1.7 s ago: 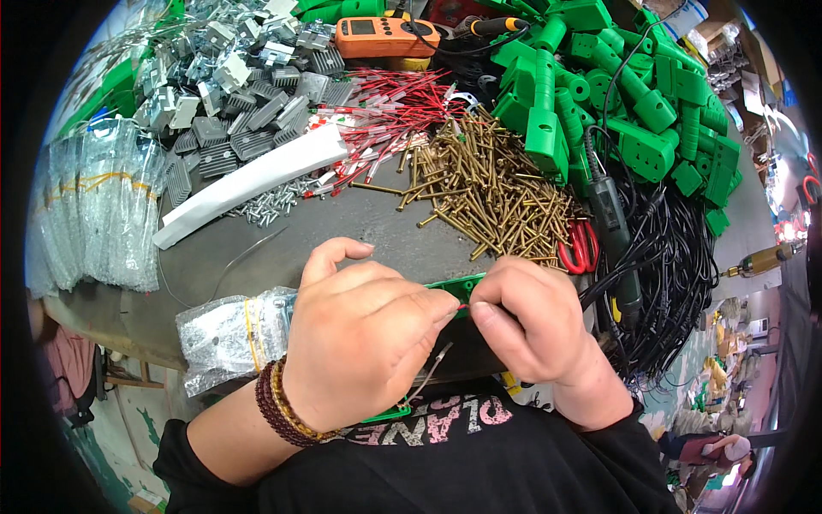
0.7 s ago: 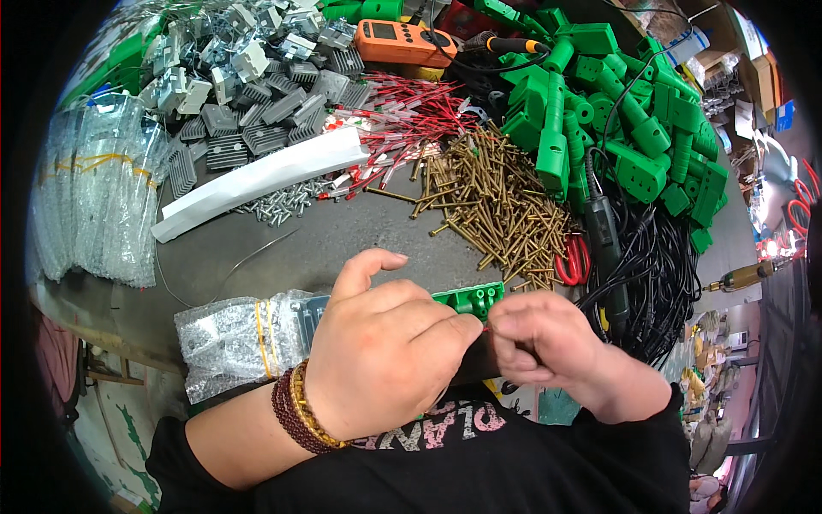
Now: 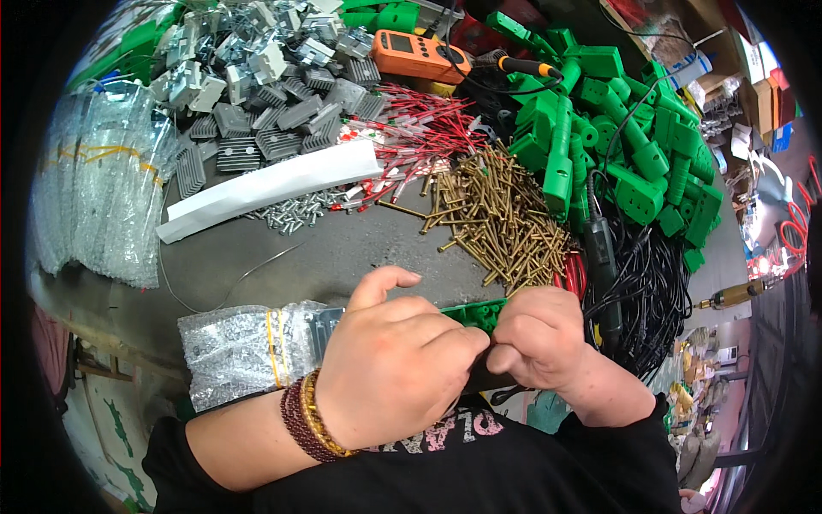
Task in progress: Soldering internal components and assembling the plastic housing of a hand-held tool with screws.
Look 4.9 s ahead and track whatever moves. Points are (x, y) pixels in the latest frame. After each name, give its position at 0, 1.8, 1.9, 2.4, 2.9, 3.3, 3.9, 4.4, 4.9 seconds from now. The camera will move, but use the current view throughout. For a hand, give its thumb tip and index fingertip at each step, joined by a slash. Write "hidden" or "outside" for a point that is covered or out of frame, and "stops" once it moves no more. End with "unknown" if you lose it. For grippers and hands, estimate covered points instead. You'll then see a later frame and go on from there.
black power cord: hidden hidden hidden hidden (516, 349) (514, 334) (511, 342) (524, 332) (520, 336)
white insulating sleeve: hidden hidden hidden hidden (506, 360) (523, 343) (496, 346) (484, 343) (480, 347)
left hand: (459, 357)/(473, 345) (464, 353)/(482, 349) (467, 353)/(485, 347) (475, 351)/(472, 340) (466, 354)/(463, 345) (473, 355)/(463, 349) (471, 355)/(463, 348) (479, 359)/(478, 313) (459, 351)/(453, 345)
right hand: (467, 364)/(499, 337) (499, 342)/(503, 332) (501, 345)/(504, 335) (507, 346)/(513, 337) (500, 342)/(497, 345) (524, 351)/(521, 333) (501, 354)/(506, 335) (498, 354)/(497, 336) (492, 349)/(494, 346)

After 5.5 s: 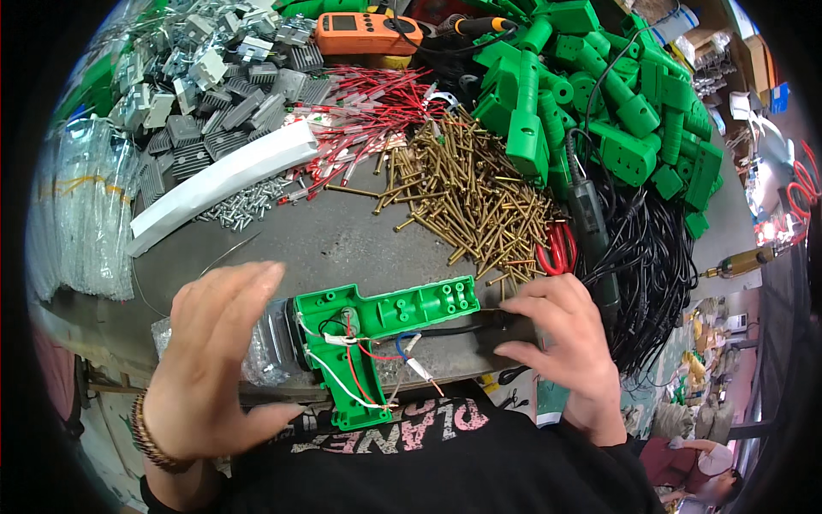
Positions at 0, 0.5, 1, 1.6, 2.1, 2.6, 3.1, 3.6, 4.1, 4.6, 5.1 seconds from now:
black and yellow soldering iron: (474, 26) (474, 26) (474, 26) (476, 25) (545, 74) (439, 231) (438, 234) (437, 237) (473, 215) (481, 176) (478, 170)
thin silver solder wire: (148, 303) (148, 303) (237, 260) (112, 341) (129, 309) (148, 320) (151, 318) (152, 315) (144, 321) (119, 308) (118, 310)
black power cord: (495, 324) (473, 314) (489, 311) stops
left hand: (288, 393)/(283, 280) (242, 380)/(236, 276) (227, 277)/(222, 261) (255, 435)/(247, 431) (305, 428)/(305, 425) (311, 408)/(310, 407) (320, 403)/(320, 399) (328, 404)/(325, 399) (307, 399)/(301, 395) (262, 337)/(247, 333) (245, 325)/(236, 324)
right hand: (506, 344)/(512, 313) (495, 327)/(497, 295) outside (518, 53)/(507, 17) (674, 64)/(631, 27) (503, 102)/(445, 113) (506, 104)/(444, 114) (507, 106)/(445, 116) (549, 106)/(488, 101) (573, 114)/(523, 100) (580, 118)/(527, 100)

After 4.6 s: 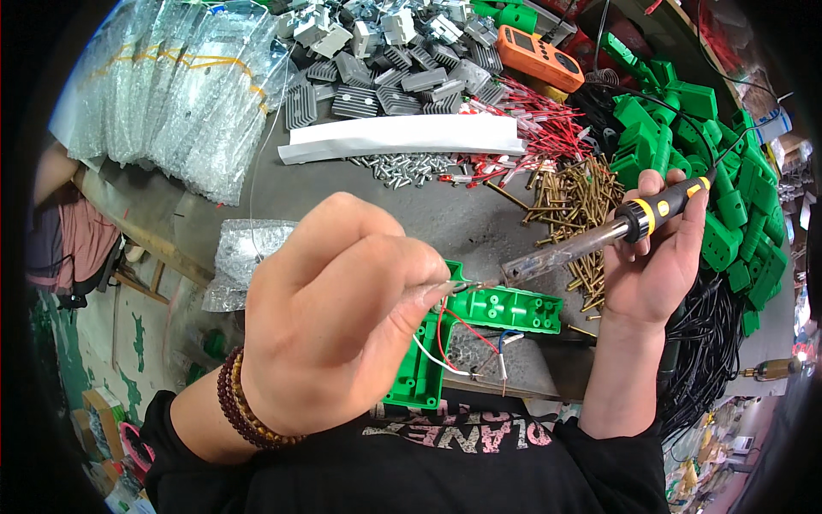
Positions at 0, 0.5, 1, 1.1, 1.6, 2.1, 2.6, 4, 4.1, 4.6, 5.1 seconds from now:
black and yellow soldering iron: (636, 220) (636, 214) (634, 212) (634, 212) (644, 249) (614, 270) (613, 273) (630, 83) stops
thin silver solder wire: (252, 193) (251, 194) (255, 194) (256, 194) (288, 229) (299, 233) (305, 229) (337, 248) stops
black power cord: (575, 343) (575, 343) (575, 343) (575, 343) (575, 343) (575, 343) (575, 343) (575, 343) (575, 343) (560, 353) (567, 350)
left hand: (426, 287)/(421, 277) (417, 269)/(418, 263) (430, 260)/(431, 255) (429, 260)/(433, 256) (432, 398)/(468, 397) (452, 419)/(470, 405) (460, 419)/(476, 400) (384, 336)/(411, 324) (407, 368)/(437, 354) (414, 370)/(435, 357) (426, 370)/(433, 357)
right hand: (703, 195)/(673, 171) (707, 199)/(677, 172) (707, 200)/(677, 171) (707, 200)/(677, 170) (710, 188)/(674, 167) (683, 179)/(639, 167) (686, 182)/(639, 167) (663, 104)/(669, 77) (668, 153)/(677, 121) (525, 348)/(539, 335) (515, 363)/(510, 343)

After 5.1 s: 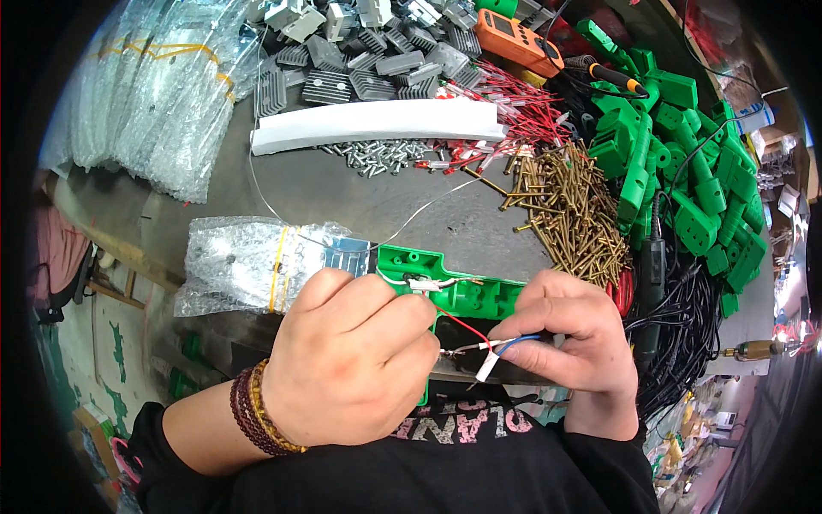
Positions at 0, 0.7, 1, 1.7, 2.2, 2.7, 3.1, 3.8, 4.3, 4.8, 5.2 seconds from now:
white insulating sleeve: (487, 366) (503, 363) (501, 369) (509, 366) (508, 367) (509, 371) (507, 374) (516, 364) (511, 369) (517, 362) (510, 368)
white insulating sleeve: (493, 343) (500, 334) (498, 331) (485, 332) (495, 327) (485, 335) (478, 338) (474, 332) (470, 331) stops
left hand: (411, 365)/(418, 352) (424, 356)/(429, 346) (422, 356)/(427, 347) (429, 356)/(441, 340) (419, 356)/(442, 335) (420, 361)/(440, 339) (419, 364)/(440, 341) (427, 356)/(441, 334) (420, 357)/(438, 333) (423, 351)/(438, 330) (418, 349)/(437, 329)
right hand: (501, 354)/(496, 334) (474, 353)/(480, 331) (493, 341)/(495, 323) (474, 358)/(476, 328) (474, 346)/(479, 326) (484, 347)/(486, 328) (479, 354)/(481, 331) (481, 347)/(480, 326) (478, 340)/(484, 327) (479, 333)/(488, 319) (482, 347)/(488, 326)

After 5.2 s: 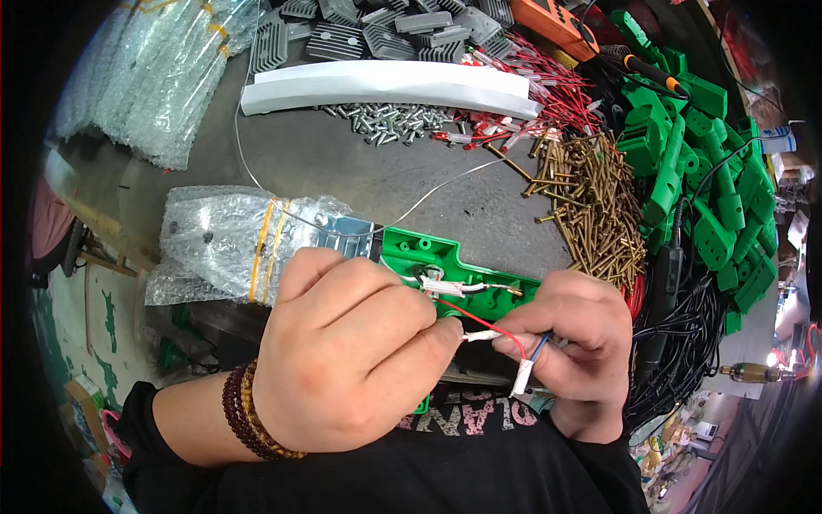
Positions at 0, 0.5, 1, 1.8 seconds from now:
green tool housing with wires and wrapped blade: (420, 270) (412, 277) (439, 278) (507, 294)
black power cord: (557, 338) (540, 241) (566, 280) (580, 283)
white insulating sleeve: (523, 377) (506, 217) (528, 264) hidden
white insulating sleeve: (482, 335) (458, 305) (478, 312) (487, 317)
left hand: (423, 350)/(447, 331) (381, 331)/(410, 327) (407, 337)/(431, 335) (505, 252)/(521, 237)
right hand: (494, 351)/(503, 328) (495, 247)/(502, 230) (529, 282)/(549, 246) (550, 274)/(563, 262)

